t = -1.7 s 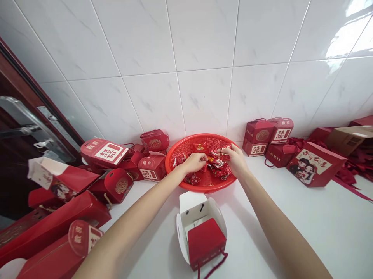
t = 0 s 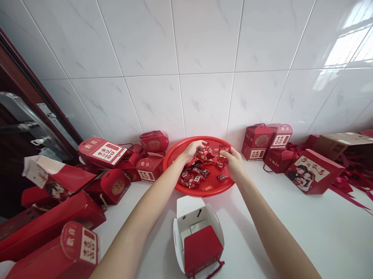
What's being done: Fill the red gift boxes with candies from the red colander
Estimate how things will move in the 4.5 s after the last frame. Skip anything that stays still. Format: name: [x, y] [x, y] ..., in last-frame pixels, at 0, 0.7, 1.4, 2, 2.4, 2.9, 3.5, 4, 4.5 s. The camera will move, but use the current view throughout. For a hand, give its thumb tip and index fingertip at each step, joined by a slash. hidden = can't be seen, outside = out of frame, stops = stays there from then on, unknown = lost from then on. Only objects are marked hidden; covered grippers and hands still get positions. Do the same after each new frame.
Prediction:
handful of red wrapped candies: [224, 153] [223, 154] [221, 155] [220, 155] [218, 155] [217, 156] stops
left hand: [204, 147]/[206, 145] [208, 150]/[209, 147] [210, 151]/[209, 143] [196, 172]/[199, 169] [187, 185]/[189, 180] [190, 167]/[191, 164] [191, 158]/[193, 156] [188, 159]/[192, 157] [185, 154]/[188, 158]
right hand: [220, 151]/[220, 149] [219, 152]/[219, 150] [216, 150]/[218, 153] [216, 149]/[219, 155] [216, 150]/[222, 158] [215, 151]/[220, 158] stops

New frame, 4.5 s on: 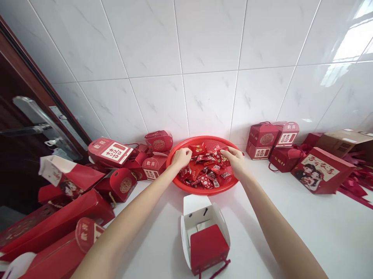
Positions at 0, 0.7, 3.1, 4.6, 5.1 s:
small red gift box with cord handle: [205, 237] [205, 237] [201, 244] [214, 247] [208, 245]
handful of red wrapped candies: [221, 156] [229, 154] [198, 242] hidden hidden
left hand: [190, 153]/[193, 157] [198, 158]/[195, 156] [194, 256]/[201, 217] [207, 270]/[213, 246] [207, 246]/[201, 221]
right hand: [219, 149]/[223, 155] [228, 144]/[227, 147] [198, 221]/[200, 226] [223, 223]/[220, 208] [222, 236]/[218, 232]

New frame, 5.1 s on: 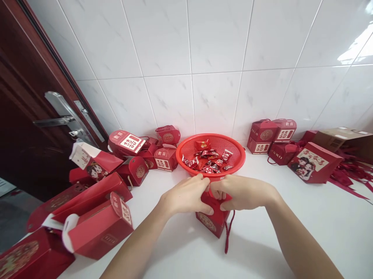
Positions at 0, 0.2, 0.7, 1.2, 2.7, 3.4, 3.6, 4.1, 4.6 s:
small red gift box with cord handle: [213, 213] [214, 211] [211, 213] [205, 210] [215, 199] [223, 199] [253, 186] [266, 157] [264, 156]
left hand: [213, 213]/[207, 197] [214, 215]/[215, 201] [218, 212]/[204, 200] [210, 208]/[196, 193] [222, 175]/[223, 152] [228, 191]/[224, 146] [247, 207]/[247, 183] [256, 248]/[262, 243] [250, 250]/[257, 244]
right hand: [225, 206]/[222, 203] [227, 209]/[222, 206] [231, 200]/[228, 198] [222, 209]/[223, 209] [219, 171]/[206, 155] [236, 159]/[224, 150] [266, 144]/[257, 140] [270, 147]/[264, 146] [262, 157]/[254, 153]

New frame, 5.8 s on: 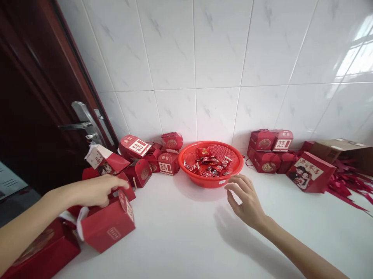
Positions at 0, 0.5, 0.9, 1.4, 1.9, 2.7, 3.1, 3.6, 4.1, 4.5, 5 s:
red gift box with rounded flaps and white label: [108, 222] [136, 213] [191, 212] [193, 210] [194, 215] [198, 221] [199, 212] [200, 209] stops
left hand: [104, 203]/[126, 196] [147, 194]/[150, 199] [197, 196]/[202, 198] [191, 197]/[203, 185] [190, 184]/[200, 186] [178, 225]/[197, 184] [185, 215]/[195, 180] [191, 179]/[194, 171] unknown
right hand: [229, 190]/[224, 191] [222, 189]/[216, 192] [198, 212]/[197, 211] [209, 203]/[211, 206] [204, 210]/[207, 215] [205, 242]/[210, 214] [212, 223]/[216, 201] [220, 177]/[223, 176] [214, 164]/[214, 164] stops

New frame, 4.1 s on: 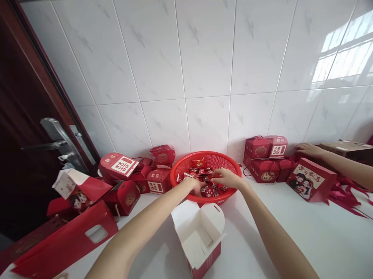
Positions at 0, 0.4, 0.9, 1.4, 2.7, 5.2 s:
handful of red patterned wrapped candies: hidden hidden hidden [214, 176] [216, 166] [226, 166]
right hand: [211, 180]/[212, 179] [211, 177]/[212, 178] [212, 178]/[212, 178] [211, 180]/[210, 167] [216, 165]/[213, 167] [222, 167]/[222, 163]

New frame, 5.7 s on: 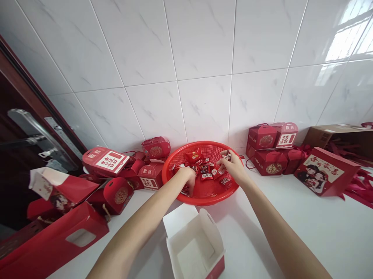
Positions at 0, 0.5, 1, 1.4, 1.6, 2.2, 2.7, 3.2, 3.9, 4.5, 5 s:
handful of red patterned wrapped candies: [226, 158] [225, 158] [225, 160] [223, 160] [223, 159] [225, 156] [225, 157] [225, 157] [220, 161] [208, 185] [212, 201]
red candy packet with white label: hidden hidden hidden hidden hidden hidden hidden [204, 176] [199, 160] [175, 181] [190, 272]
left hand: [188, 199]/[191, 189] [207, 172]/[210, 164] [205, 160]/[211, 156] [206, 159]/[210, 150] [206, 158]/[209, 148] [203, 163]/[208, 165] [197, 172]/[194, 171] [195, 182]/[199, 173] [207, 167]/[202, 159] [195, 183]/[191, 184] [178, 202]/[178, 200]
right hand: [221, 161]/[221, 155] [220, 160]/[221, 155] [218, 160]/[219, 155] [216, 161]/[220, 154] [214, 159]/[219, 154] [219, 151]/[222, 154] [222, 152]/[226, 157] [220, 154]/[222, 155] [210, 154]/[216, 159] [190, 192]/[194, 193] [194, 215]/[203, 213]

